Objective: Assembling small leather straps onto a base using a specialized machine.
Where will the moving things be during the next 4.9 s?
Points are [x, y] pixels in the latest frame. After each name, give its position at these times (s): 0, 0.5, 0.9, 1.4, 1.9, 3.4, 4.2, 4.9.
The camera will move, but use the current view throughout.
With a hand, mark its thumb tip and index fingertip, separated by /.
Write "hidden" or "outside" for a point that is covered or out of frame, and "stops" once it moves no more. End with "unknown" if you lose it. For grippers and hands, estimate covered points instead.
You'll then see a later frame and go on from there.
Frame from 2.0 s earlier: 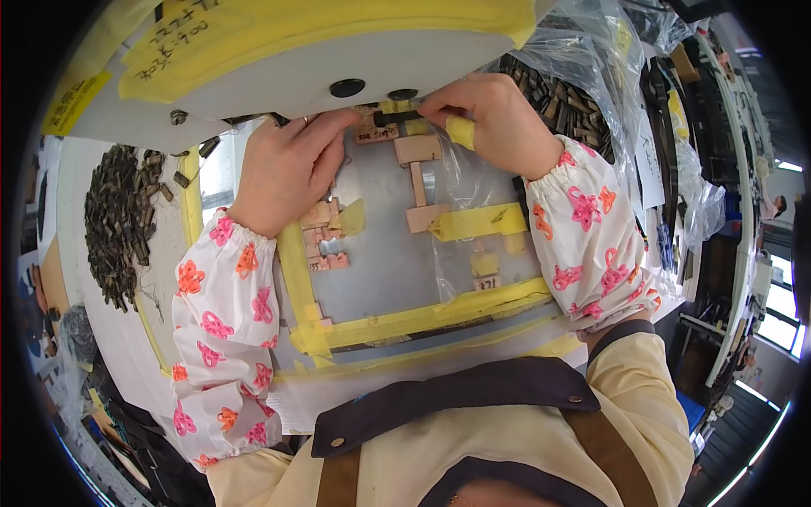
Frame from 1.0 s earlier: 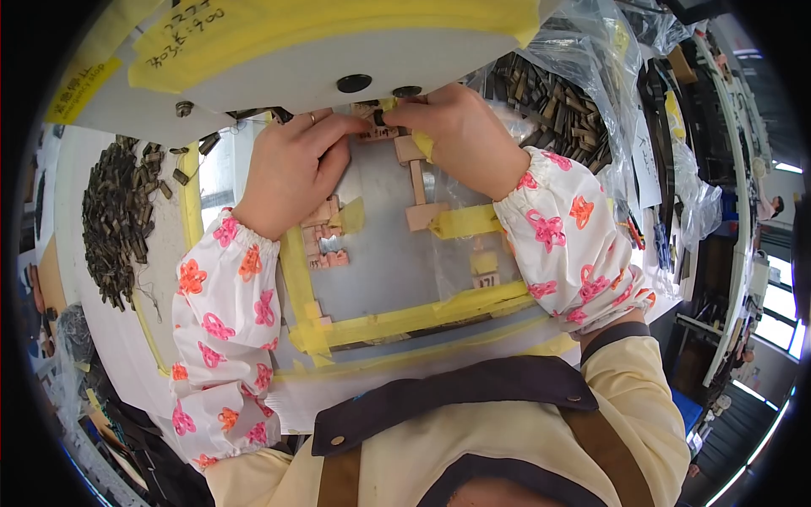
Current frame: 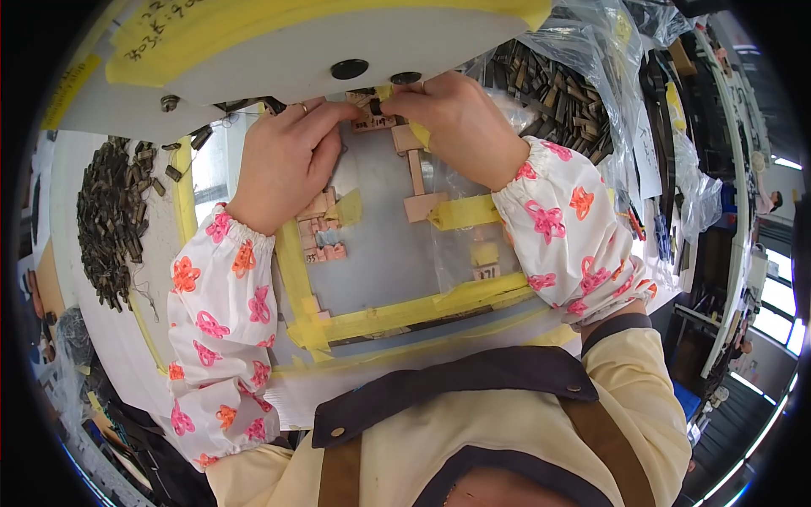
left hand: [331, 129]/[353, 115] [335, 133]/[369, 110] [327, 133]/[354, 110] [322, 124]/[352, 103] [323, 127]/[352, 106] [316, 110]/[331, 93] [329, 122]/[340, 99] [331, 128]/[356, 112]
right hand: [412, 122]/[398, 112] [413, 122]/[400, 116] [410, 117]/[407, 113] [409, 105]/[396, 105] [408, 110]/[393, 110] [407, 109]/[406, 90] [432, 109]/[419, 99] [409, 114]/[393, 108]

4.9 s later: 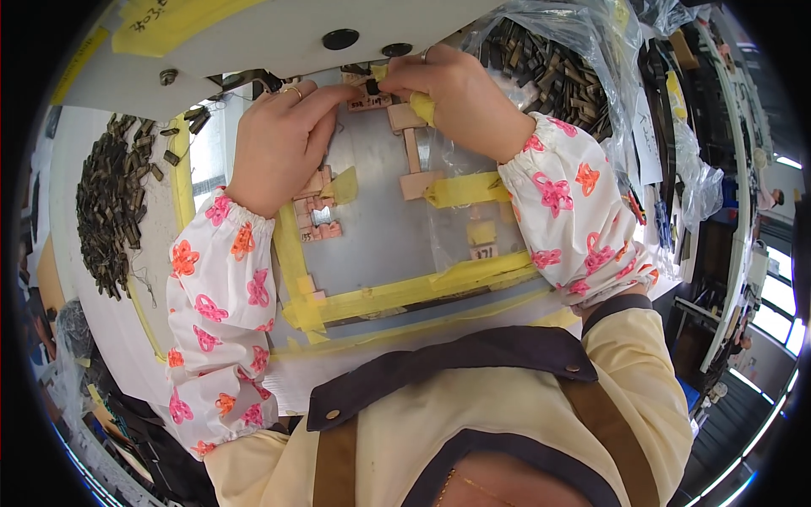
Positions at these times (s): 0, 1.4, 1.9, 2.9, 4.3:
small dark leather strap: hidden hidden hidden [510, 182] [390, 87]
left hand: [330, 109]/[354, 92] [311, 111]/[340, 85] [313, 106]/[344, 80] [323, 96]/[341, 77] [323, 109]/[343, 92]
right hand: [407, 94]/[391, 89] [412, 88]/[387, 88] [412, 83]/[385, 83] [525, 203]/[537, 193] [442, 91]/[423, 81]

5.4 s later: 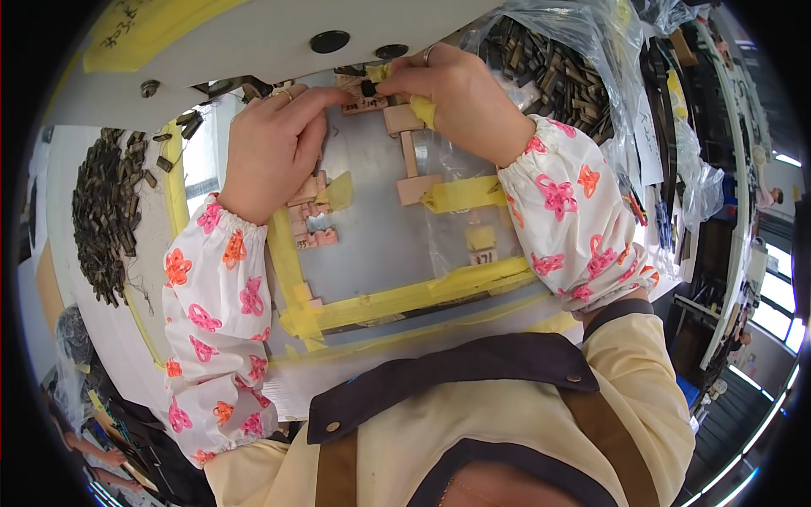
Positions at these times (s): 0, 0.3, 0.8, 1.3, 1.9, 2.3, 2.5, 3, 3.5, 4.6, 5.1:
small dark leather strap: hidden hidden hidden hidden hidden hidden hidden hidden [379, 115] [384, 86] [379, 85]
left hand: [316, 108]/[346, 97] [321, 112]/[344, 100] [315, 117]/[349, 90] [312, 110]/[341, 88] [309, 108]/[340, 85] [288, 103]/[297, 86] [233, 95]/[220, 113] [317, 95]/[331, 72] [316, 92]/[328, 79] [321, 108]/[339, 90] [336, 111]/[365, 93]
right hand: [411, 97]/[390, 89] [415, 93]/[376, 86] [413, 93]/[382, 84] [416, 92]/[391, 89] [413, 88]/[384, 86] [428, 99]/[400, 81] [526, 77]/[517, 56] [539, 58]/[541, 47] [415, 113]/[411, 104] [435, 87]/[417, 78] [407, 88]/[389, 77]

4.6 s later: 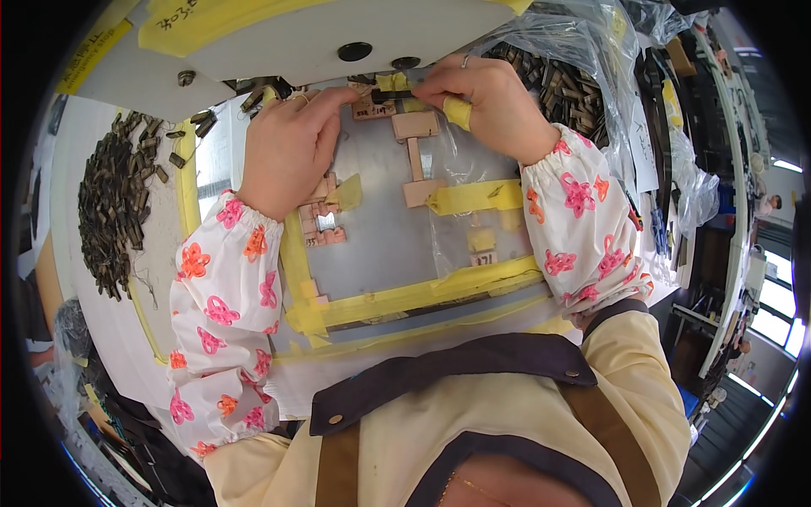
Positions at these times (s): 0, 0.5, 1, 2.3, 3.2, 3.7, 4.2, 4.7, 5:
small dark leather strap: [393, 95] [388, 94] [379, 96] [377, 90] hidden hidden hidden hidden hidden
left hand: [332, 113]/[351, 97] [346, 117]/[375, 101] [336, 116]/[362, 104] [321, 116]/[350, 98] [310, 98]/[311, 94] [308, 101]/[311, 87] [337, 96]/[351, 84] [355, 112]/[354, 108] [351, 107]/[352, 104]
right hand: [440, 96]/[424, 88] [414, 97]/[398, 86] [418, 103]/[395, 95] [420, 100]/[394, 96] [436, 112]/[417, 91] [537, 127]/[525, 114] [503, 100]/[497, 87] [398, 123]/[393, 112] [405, 129]/[406, 117]

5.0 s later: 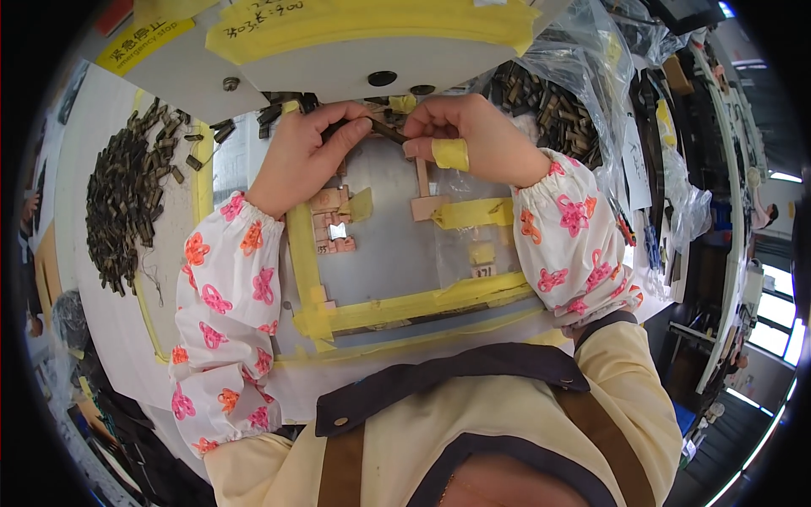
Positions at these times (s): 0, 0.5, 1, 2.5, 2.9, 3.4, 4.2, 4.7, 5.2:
small dark leather strap: [387, 131] [403, 115] [403, 115] [393, 117] [386, 108] [380, 107] hidden hidden hidden
small dark leather strap: hidden hidden hidden hidden hidden hidden hidden [520, 182] [466, 116]
left hand: [362, 125]/[362, 122] [344, 122]/[359, 113] [349, 129]/[365, 117] [346, 136]/[382, 117] [337, 131]/[364, 112] [336, 130]/[364, 113] [325, 114]/[332, 105] [327, 113]/[329, 102] [347, 115]/[359, 102]
right hand: [411, 147]/[412, 136] [447, 115]/[433, 110] [441, 121]/[431, 113] [427, 124]/[407, 119] [424, 119]/[404, 117] [420, 117]/[398, 116] [482, 112]/[466, 98] [541, 182]/[530, 172] [482, 129]/[501, 120]

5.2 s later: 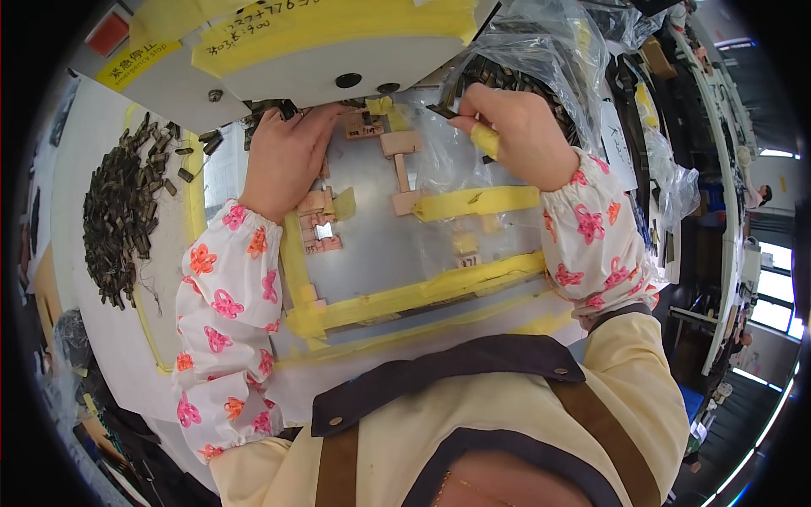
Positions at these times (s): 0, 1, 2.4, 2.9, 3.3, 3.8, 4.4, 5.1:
small dark leather strap: [444, 113] [377, 126] [367, 118] [368, 119] [364, 110] [363, 115] hidden hidden
left hand: [330, 120]/[340, 107] [324, 126]/[338, 115] [331, 133]/[350, 124] [332, 139]/[360, 123] [325, 134]/[350, 116] [325, 135]/[349, 120] [308, 125]/[319, 115] [314, 129]/[319, 111]
right hand: [460, 124]/[477, 114] [421, 125]/[408, 116] [399, 126]/[379, 120] [399, 124]/[385, 120] [401, 116]/[380, 115] [401, 118]/[376, 119] [413, 122]/[396, 112] [495, 119]/[491, 109]

